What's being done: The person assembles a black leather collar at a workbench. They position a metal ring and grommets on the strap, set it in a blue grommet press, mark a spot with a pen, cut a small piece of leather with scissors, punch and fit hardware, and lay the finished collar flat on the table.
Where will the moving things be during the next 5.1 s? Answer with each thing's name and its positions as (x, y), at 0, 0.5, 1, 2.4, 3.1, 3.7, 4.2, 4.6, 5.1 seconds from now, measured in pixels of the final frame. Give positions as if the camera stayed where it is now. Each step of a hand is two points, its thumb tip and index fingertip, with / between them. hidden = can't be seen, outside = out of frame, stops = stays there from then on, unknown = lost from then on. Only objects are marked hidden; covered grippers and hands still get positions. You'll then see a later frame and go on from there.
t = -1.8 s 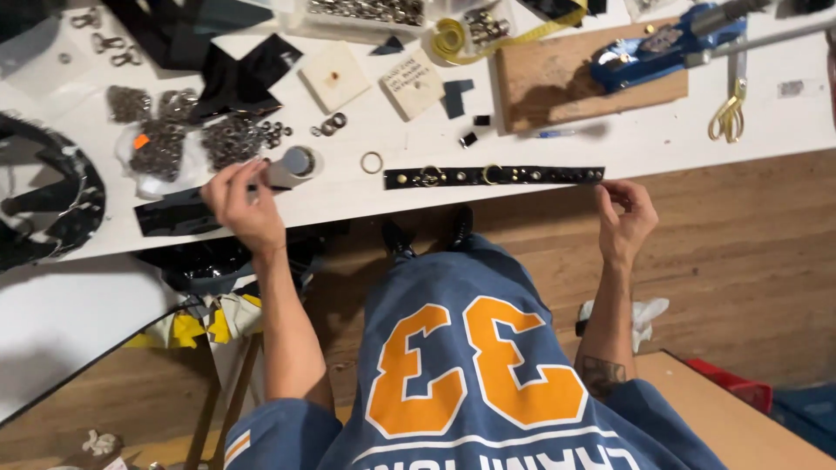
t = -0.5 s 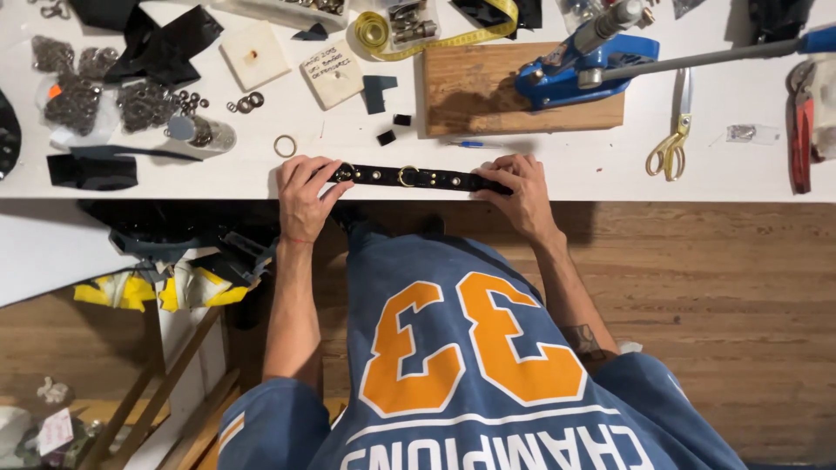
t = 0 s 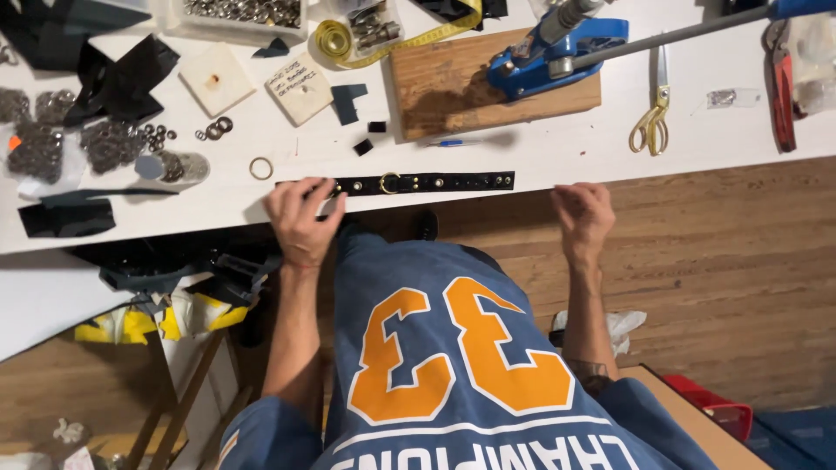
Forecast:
black studded leather collar: (396, 184) (392, 185) (349, 191) (363, 200) stops
blue seam ripper: (449, 142) (449, 142) (449, 142) (507, 245) (511, 259) (505, 270) (513, 286) (512, 288) (517, 276)
small black leather loop: (363, 148) (363, 148) (363, 148) (470, 218) (485, 240) (489, 257) (498, 278) (507, 287) (497, 272)
left hand: (338, 194)/(327, 178) (450, 214)/(456, 186) (379, 173)/(369, 155) (480, 235)/(479, 222) (508, 271)/(504, 266) (519, 289)/(522, 292) (530, 316)/(534, 320) (544, 326)/(550, 335) (522, 309)/(517, 273)
right hand: (554, 194)/(562, 186) (482, 202)/(478, 182) (444, 209)/(436, 187) (528, 256)/(550, 254) (537, 269)/(547, 262) (534, 277)/(542, 278) (540, 285)/(552, 294) (541, 293)/(545, 287) (545, 296)/(549, 283)

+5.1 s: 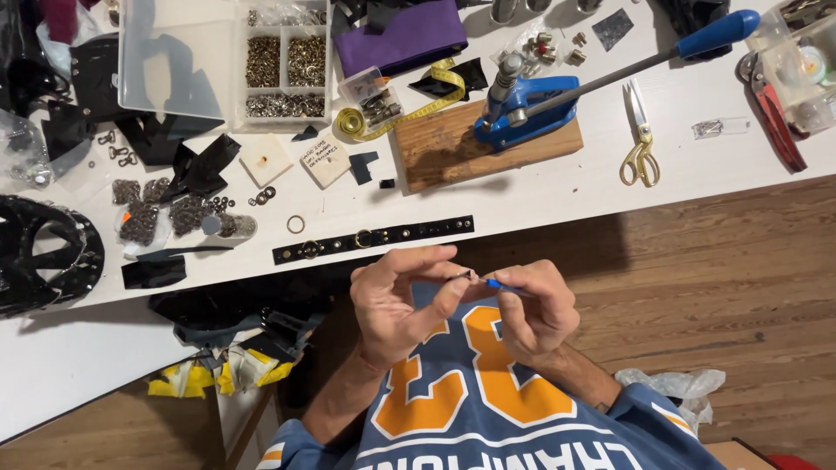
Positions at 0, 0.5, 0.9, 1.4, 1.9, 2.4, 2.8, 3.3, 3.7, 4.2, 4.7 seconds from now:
blue seam ripper: (492, 283) (486, 275) (484, 273) (483, 271) (486, 264) (570, 231) (550, 194) (475, 261) (478, 251) (479, 249) (476, 256)
small black leather loop: (466, 274) (459, 268) (459, 266) (459, 264) (460, 256) (466, 244) (471, 251) (448, 230) (453, 221) (453, 217) (460, 233)
left hand: (459, 281)/(448, 250) (462, 276)/(453, 227) (463, 272)/(458, 227) (464, 271)/(461, 226) (461, 266)/(459, 228) (460, 251)/(452, 243) (462, 259)/(467, 247) (442, 234)/(447, 219) (450, 233)/(450, 213) (449, 229)/(448, 213) (456, 242)/(449, 227)
right hand: (505, 289)/(503, 275) (498, 282)/(497, 270) (500, 275)/(498, 268) (494, 271)/(489, 260) (498, 274)/(494, 257) (530, 253)/(531, 242) (483, 253)/(525, 221) (479, 265)/(473, 283) (475, 259)/(463, 255) (473, 254)/(472, 236) (468, 262)/(473, 243)

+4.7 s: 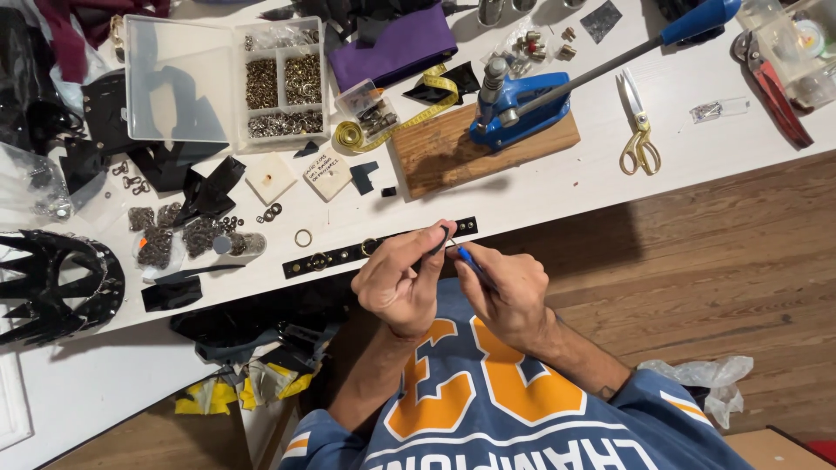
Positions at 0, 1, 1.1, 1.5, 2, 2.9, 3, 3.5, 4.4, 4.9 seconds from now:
blue seam ripper: (465, 255) (492, 288) (492, 288) (496, 287) (493, 280) (484, 254) (485, 255) (488, 253) (541, 227) (513, 195)
small black leather loop: (445, 232) (477, 276) (478, 278) (482, 279) (478, 273) (455, 241) (457, 239) (472, 238) (481, 259) (490, 210)
left hand: (442, 241)/(434, 227) (478, 282)/(472, 280) (480, 290)/(473, 281) (486, 293)/(477, 282) (475, 286)/(467, 274) (461, 247)/(465, 238) (463, 246)/(468, 241) (474, 247)/(475, 241) (479, 268)/(476, 256) (390, 201)/(384, 189)
right hand: (458, 261)/(461, 241) (479, 283)/(478, 272) (484, 291)/(484, 280) (486, 288)/(485, 277) (483, 277)/(488, 266) (481, 264)/(487, 254) (480, 263)/(488, 251) (482, 260)/(482, 247) (492, 256)/(525, 239) (491, 209)/(508, 205)

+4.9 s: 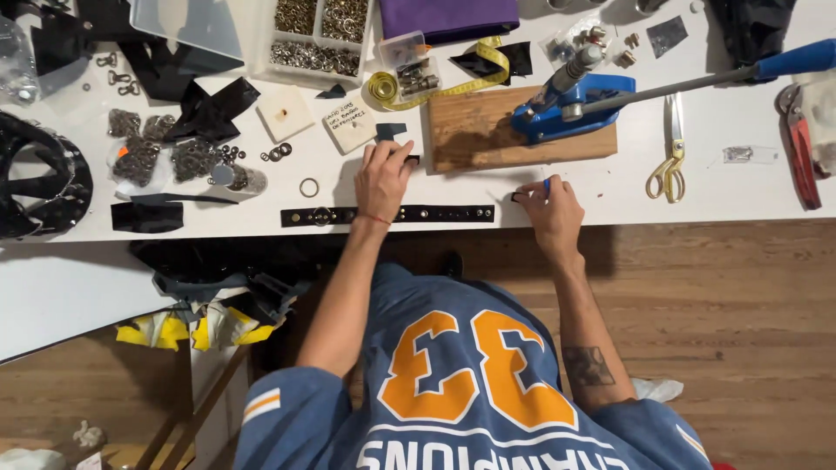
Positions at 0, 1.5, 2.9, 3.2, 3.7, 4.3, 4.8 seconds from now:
blue seam ripper: (546, 187) (680, 232) (568, 249) (570, 249) (559, 255) (562, 251) (560, 247)
small black leather loop: (519, 197) (557, 209) stops
small black leather loop: (411, 159) (569, 227) (581, 236) (617, 252) (583, 254) (577, 247) (583, 256)
left hand: (417, 164)/(413, 150) (561, 225)/(569, 210) (563, 236)/(569, 217) (580, 249)/(589, 233) (558, 254)/(558, 234) (565, 248)/(573, 192) (569, 254)/(586, 190)
right hand: (519, 196)/(538, 196) (591, 225)/(641, 234) (570, 254)/(547, 261) (572, 254)/(557, 271) (560, 267)/(528, 270) (557, 255)/(548, 266) (561, 253)/(535, 258)

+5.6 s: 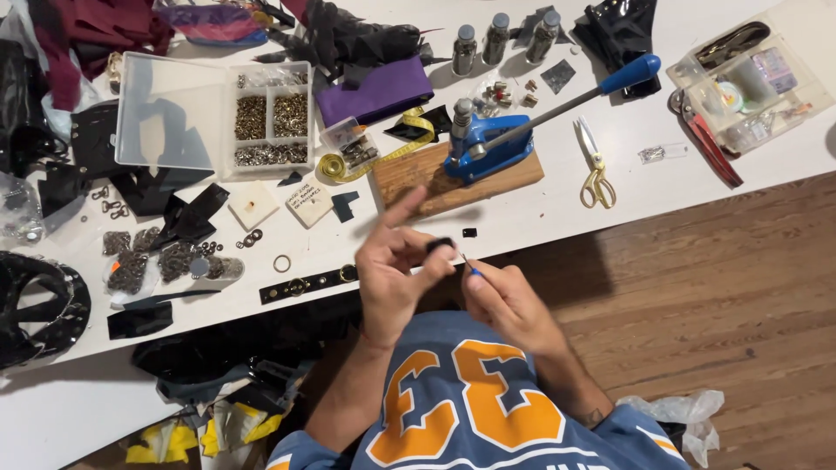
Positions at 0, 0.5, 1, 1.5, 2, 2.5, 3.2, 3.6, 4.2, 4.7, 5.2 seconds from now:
blue seam ripper: (473, 270) (525, 228) (536, 229) (500, 247) (470, 255) (468, 256) (471, 254) (469, 255) (468, 262) (472, 282) (473, 295)
small black leather loop: (440, 245) (456, 265) (468, 247) (453, 240) (454, 237) (449, 237) (454, 239) (451, 236) (462, 246) (465, 260) (467, 275)
left hand: (451, 254)/(426, 192) (460, 273)/(448, 216) (461, 268)/(461, 238) (444, 245)/(446, 235) (447, 248)/(446, 233) (448, 242)/(445, 229) (445, 244)/(445, 236) (443, 243)/(443, 233) (459, 252)/(454, 243) (466, 272)/(463, 265) (457, 286)/(464, 280)
right hand: (479, 270)/(477, 297) (472, 260)/(510, 249) (473, 254)/(511, 249) (476, 244)/(486, 261) (465, 254)/(454, 260) (465, 255)/(450, 267) (467, 257)/(448, 242) (464, 258)/(445, 251) (459, 266)/(454, 273) (460, 285)/(457, 278) (458, 295)/(462, 291)

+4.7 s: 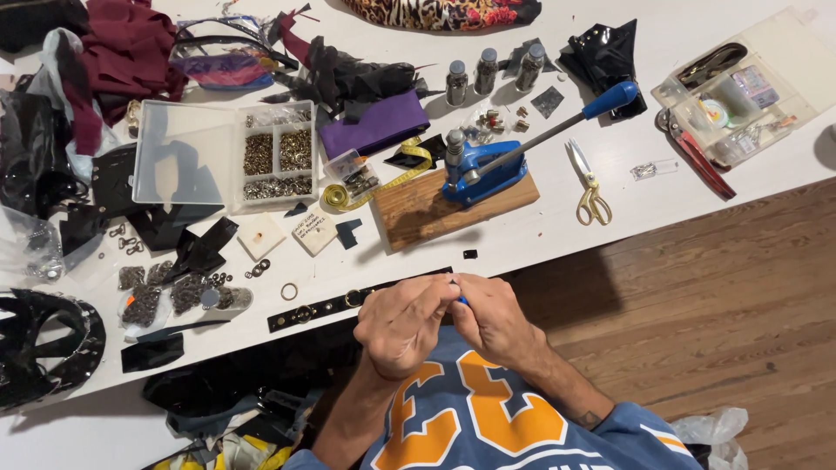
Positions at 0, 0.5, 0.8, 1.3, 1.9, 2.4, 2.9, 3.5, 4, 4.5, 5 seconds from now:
blue seam ripper: (462, 299) (464, 312) (466, 315) (465, 310) (461, 309) (454, 297) (449, 293) (452, 292) (445, 291) (444, 295) (443, 300)
small black leather loop: (451, 276) (453, 290) (454, 299) (450, 295) (447, 298) (436, 284) (433, 272) (434, 276) (430, 274) (440, 272) (407, 261)
left hand: (452, 288)/(448, 280) (444, 301)/(449, 295) (445, 304)/(450, 301) (442, 298)/(446, 295) (453, 307)/(447, 299) (427, 283)/(427, 280) (428, 277)/(426, 276) (427, 277)/(426, 273) (424, 276)/(421, 276) (441, 280)/(429, 261) (401, 264)/(404, 259)
right hand: (450, 302)/(447, 296) (450, 312)/(453, 308) (455, 321)/(454, 329) (450, 313)/(452, 315) (455, 311)/(449, 329) (446, 304)/(438, 307) (438, 301)/(442, 290) (446, 295)/(431, 284) (439, 300)/(442, 295) (460, 289)/(447, 321) (440, 305)/(444, 329)

